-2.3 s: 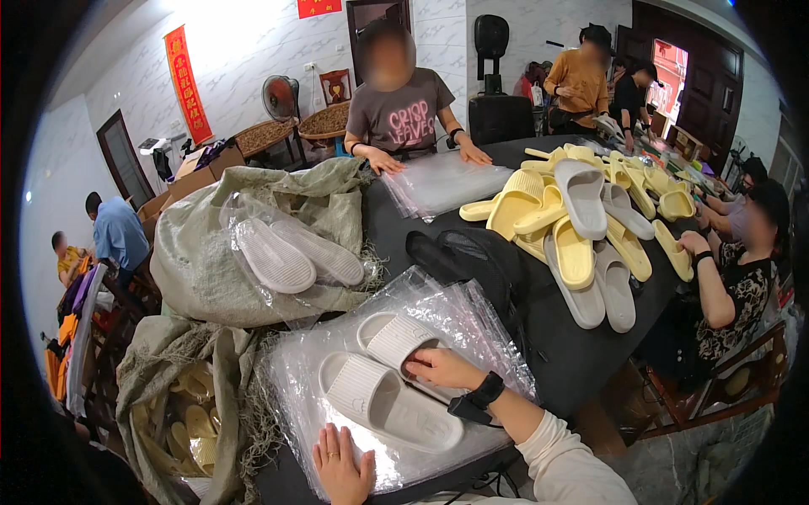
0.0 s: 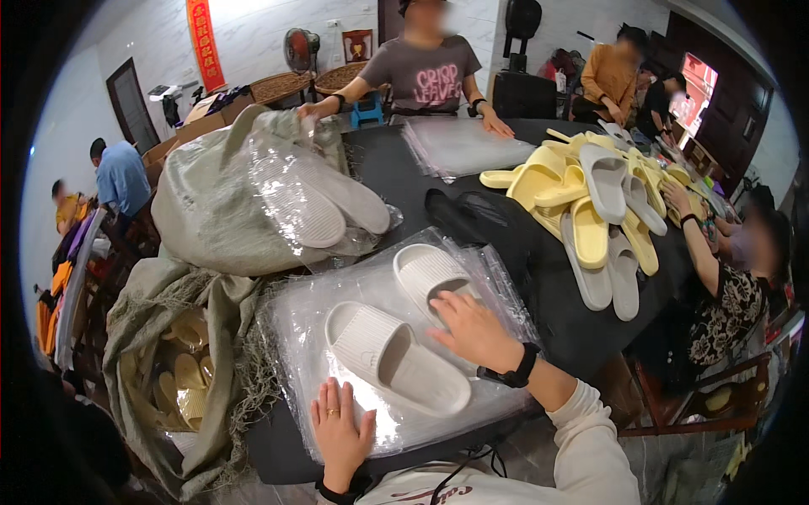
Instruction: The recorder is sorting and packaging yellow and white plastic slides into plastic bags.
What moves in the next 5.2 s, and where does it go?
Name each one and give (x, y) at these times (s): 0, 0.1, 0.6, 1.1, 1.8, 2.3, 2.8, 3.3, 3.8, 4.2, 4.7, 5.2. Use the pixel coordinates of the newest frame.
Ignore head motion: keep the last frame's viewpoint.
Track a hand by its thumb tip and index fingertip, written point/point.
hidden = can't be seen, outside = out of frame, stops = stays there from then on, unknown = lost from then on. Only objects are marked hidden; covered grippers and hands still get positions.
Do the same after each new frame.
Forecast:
pair of white slides: (415, 331) (412, 330) (412, 324) (401, 381) (369, 360) (445, 312) (554, 269) (586, 234) (582, 243) stops
left hand: (371, 415)/(344, 388) (372, 414)/(345, 387) (376, 412)/(348, 386) (379, 418)/(366, 392) (378, 418)/(361, 394) (374, 412)/(346, 387) (365, 413)/(340, 386) unknown
right hand: (437, 328)/(444, 304) (416, 343)/(426, 305) (415, 324)/(425, 303) (424, 376)/(417, 363) (387, 359)/(382, 350) (464, 302)/(462, 296) (566, 259)/(569, 257) (576, 234)/(584, 222) (432, 307)/(425, 298) (381, 347)/(381, 342) (383, 353)/(379, 343) (391, 353)/(384, 341)

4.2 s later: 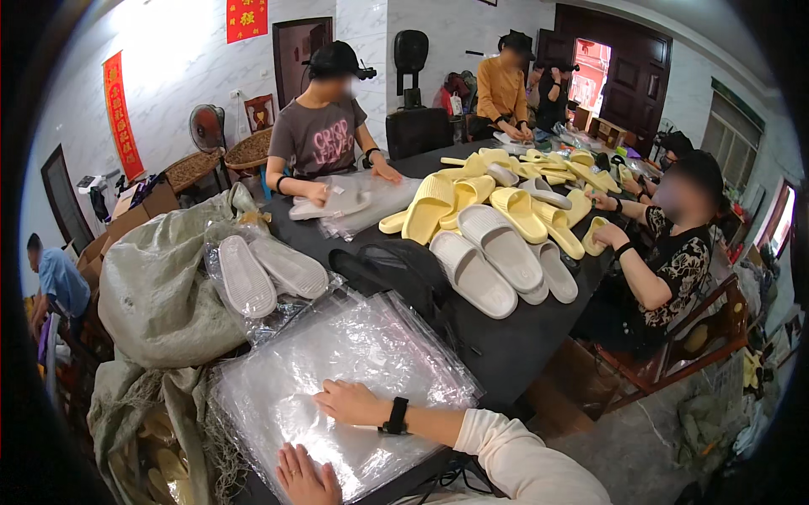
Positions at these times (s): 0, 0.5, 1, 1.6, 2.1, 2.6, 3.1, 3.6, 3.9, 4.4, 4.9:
right hand: (324, 406)/(323, 401) (327, 411)/(322, 403) (334, 409)/(324, 400) (333, 408)/(325, 399) (335, 412)/(323, 400) (331, 409)/(315, 386) (334, 362)/(344, 320) (335, 357)/(337, 325) (330, 385)/(340, 387) (333, 393)/(342, 392) (333, 393)/(342, 391)

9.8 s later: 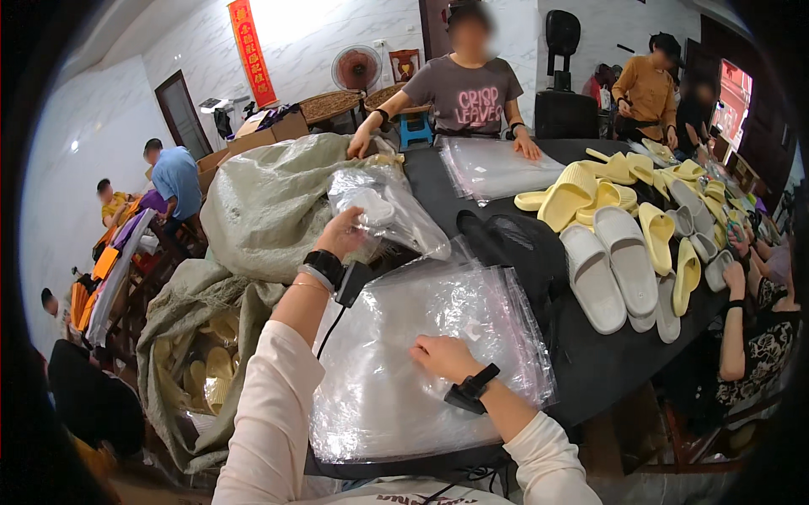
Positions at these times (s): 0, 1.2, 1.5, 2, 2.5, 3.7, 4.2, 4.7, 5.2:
pair of white slides: (386, 212) (412, 354) (410, 358) (402, 360) (402, 360) (531, 340) (560, 317) (487, 371) (410, 359)
clear plastic bag: (383, 215) (407, 355) (408, 353) (410, 353) (408, 351) (395, 361) (402, 358) stops
left hand: (361, 221)/(359, 216) (333, 418)/(365, 398) (329, 428)/(351, 401) (356, 428)/(335, 393) (364, 427)/(338, 393) (369, 425)/(346, 393) (356, 429)/(339, 398) (351, 393)/(341, 364) (352, 384)/(341, 358)
right hand: (412, 351)/(419, 352) (436, 320)/(444, 304) (488, 284)/(481, 272) (480, 357)/(476, 345) (426, 357)/(406, 337) (532, 347)/(525, 336) (583, 337)/(582, 334) (488, 381)/(481, 360) (418, 367)/(412, 348)

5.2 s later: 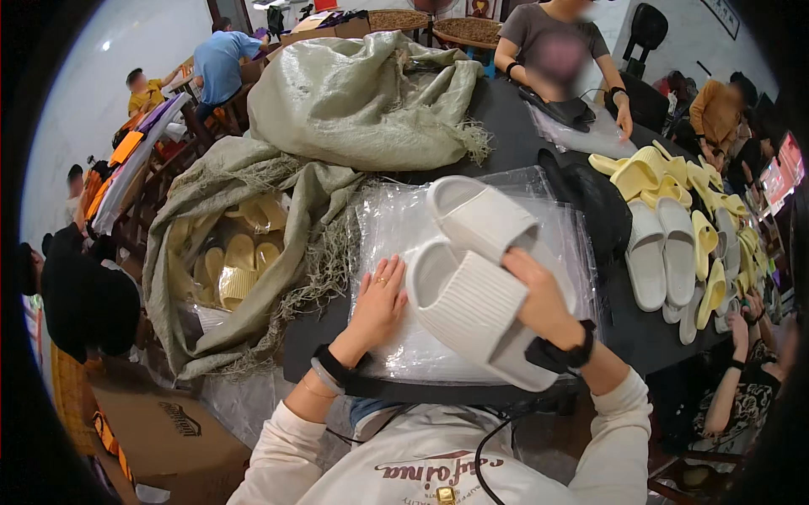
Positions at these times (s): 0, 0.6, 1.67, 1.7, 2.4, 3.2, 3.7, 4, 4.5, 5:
pair of white slides: (490, 278) (543, 281) (537, 272) stops
left hand: (407, 294)/(401, 263) (415, 304)/(399, 266) (419, 302)/(402, 265) (419, 301)/(402, 264) (419, 289)/(405, 266) (411, 283)/(401, 268) (405, 192)/(393, 192) (414, 162)/(416, 172) (435, 198)/(432, 190) (425, 194)/(418, 189)
right hand: (502, 287)/(500, 266) (542, 269)/(544, 257) (427, 375)/(429, 360) (411, 382)/(413, 363) (361, 383)/(369, 364) (366, 381)/(353, 351) (355, 358)/(362, 336) (351, 355)/(362, 341) (365, 344)/(377, 305) (362, 327)/(371, 297)

